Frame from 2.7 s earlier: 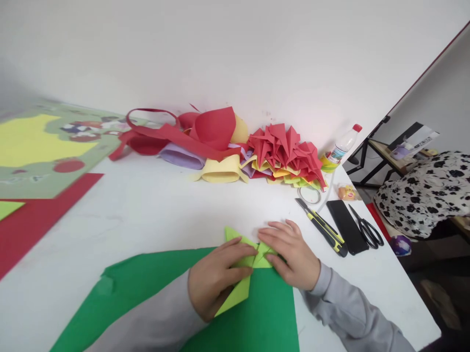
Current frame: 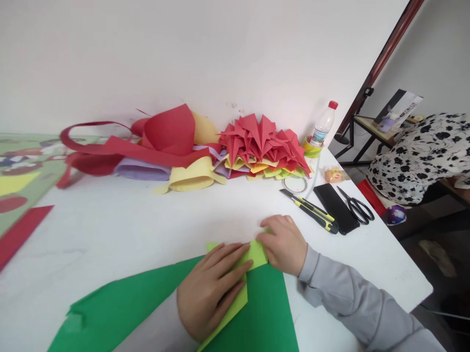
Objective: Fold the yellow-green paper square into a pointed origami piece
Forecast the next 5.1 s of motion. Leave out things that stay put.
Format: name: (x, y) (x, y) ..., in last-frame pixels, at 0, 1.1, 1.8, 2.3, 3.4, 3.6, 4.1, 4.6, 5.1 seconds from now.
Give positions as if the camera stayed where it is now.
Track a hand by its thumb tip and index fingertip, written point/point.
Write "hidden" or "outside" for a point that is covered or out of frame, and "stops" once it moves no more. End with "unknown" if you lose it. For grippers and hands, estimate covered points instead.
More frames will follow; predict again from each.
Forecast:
left hand: (233, 276)/(252, 263) (248, 257)/(247, 250) (249, 257)/(250, 246) (249, 256)/(250, 260) (250, 267)/(254, 261) (247, 266)/(252, 259) (242, 262)/(254, 258) (242, 268)/(254, 263) (242, 267)/(253, 266)
right hand: (264, 242)/(257, 239) (256, 258)/(249, 240) (257, 257)/(249, 240) (263, 245)/(260, 248) (278, 243)/(270, 244) (276, 247)/(267, 243) (268, 256)/(259, 239) (262, 286)/(258, 271) (263, 259)/(262, 264)

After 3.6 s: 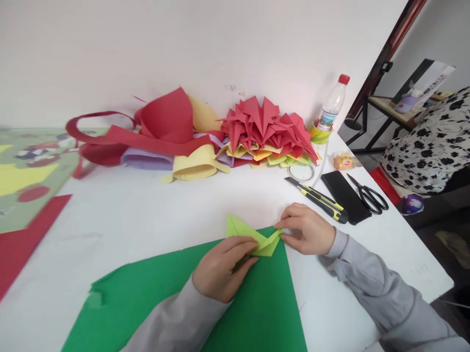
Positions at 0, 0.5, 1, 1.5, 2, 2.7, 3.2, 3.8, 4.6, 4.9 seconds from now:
left hand: (251, 254)/(257, 247) (246, 250)/(259, 246) (247, 255)/(259, 252) (247, 255)/(258, 254) (250, 246)/(256, 241) (247, 252)/(257, 237) (244, 246)/(259, 230) (243, 246)/(263, 238) (244, 248)/(263, 240) (242, 251)/(257, 240)
right hand: (281, 235)/(272, 232) (272, 245)/(263, 228) (266, 275)/(262, 260) (268, 247)/(267, 252) (268, 241)/(273, 245) (272, 251)/(265, 261) (269, 254)/(271, 258) (266, 249)/(263, 241) (263, 253)/(261, 239) (264, 253)/(267, 245)

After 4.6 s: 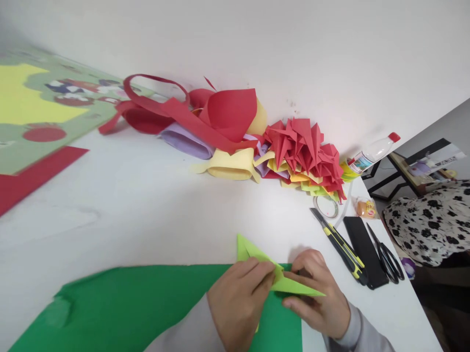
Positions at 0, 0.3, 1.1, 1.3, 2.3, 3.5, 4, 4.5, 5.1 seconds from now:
yellow-green folded origami paper: (275, 276) (272, 268) (277, 267) (274, 266) (270, 262) (274, 278) (272, 275) (270, 272) (273, 274)
left hand: (259, 284)/(279, 280) (260, 292)/(276, 280) (270, 299)/(283, 277) (270, 300)/(283, 275) (270, 297)/(278, 266) (252, 312)/(274, 288) unknown
right hand: (287, 305)/(281, 280) (283, 302)/(281, 287) (285, 298)/(284, 284) (283, 298)/(283, 275) (283, 269)/(287, 282) (283, 325)/(276, 282) (292, 305)/(282, 264) (282, 300)/(275, 280) (290, 275)/(291, 264)

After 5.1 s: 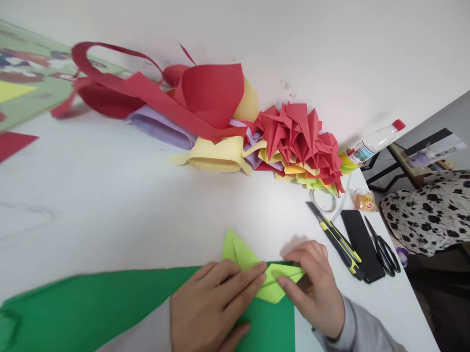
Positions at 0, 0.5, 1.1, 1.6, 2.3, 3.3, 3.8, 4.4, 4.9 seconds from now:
yellow-green folded origami paper: (265, 274) (264, 277) (264, 277) (255, 273) (251, 272) (266, 300) (261, 301) (256, 282) (255, 287)
left hand: (236, 311)/(267, 278) (243, 307)/(266, 284) (239, 307)/(268, 267) (237, 285)/(262, 248) (244, 270)/(261, 240) (240, 311)/(265, 309) (242, 319)/(257, 315) (236, 315)/(252, 310) (238, 314)/(248, 308)
right hand: (283, 275)/(284, 263) (280, 280)/(274, 269) (284, 276)/(283, 259) (273, 256)/(280, 231) (262, 277)/(279, 224) outside/(284, 330) (273, 337)/(261, 327) (273, 285)/(277, 256) (271, 301)/(277, 260)

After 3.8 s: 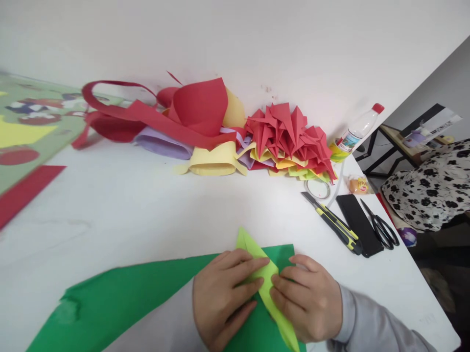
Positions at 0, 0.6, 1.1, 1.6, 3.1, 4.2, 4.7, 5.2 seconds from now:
yellow-green folded origami paper: (267, 277) (260, 262) (259, 266) (264, 266) (265, 263) (266, 262) (263, 260) (255, 271)
left hand: (251, 292)/(264, 289) (245, 289)/(258, 284) (248, 289)/(255, 283) (248, 290)/(262, 290) (257, 292)/(268, 288) (255, 294)/(270, 288) (254, 289)/(271, 287) (227, 320)/(248, 294)
right hand: (278, 302)/(268, 296) (276, 264)/(276, 239) (275, 277)/(276, 242) (279, 268)/(284, 280) (303, 253)/(296, 252) (300, 243)/(297, 242) (295, 259)/(289, 254) (275, 282)/(273, 279)

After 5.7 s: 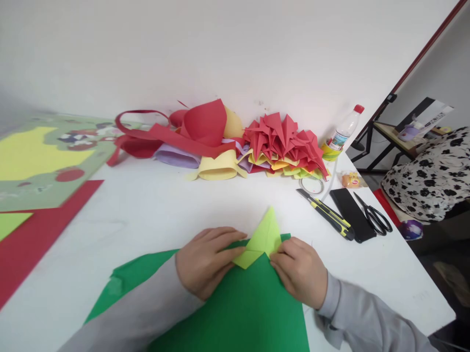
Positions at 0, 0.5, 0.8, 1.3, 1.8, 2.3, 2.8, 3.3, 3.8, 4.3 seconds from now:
left hand: (227, 255)/(245, 253) (224, 251)/(235, 220) (228, 254)/(246, 244) (233, 258)/(252, 254) (238, 256)/(254, 253) (239, 247)/(250, 250) (238, 250)/(249, 250) (243, 254)/(250, 257) (244, 254)/(249, 256) (240, 254)/(256, 247)
right hand: (273, 259)/(269, 262) (268, 246)/(250, 243) (267, 247)/(250, 249) (266, 253)/(252, 252) (261, 254)/(258, 261) (261, 252)/(263, 255) (260, 251)/(259, 255) (262, 254)/(260, 253) (263, 253)/(260, 252) (263, 254)/(261, 246)

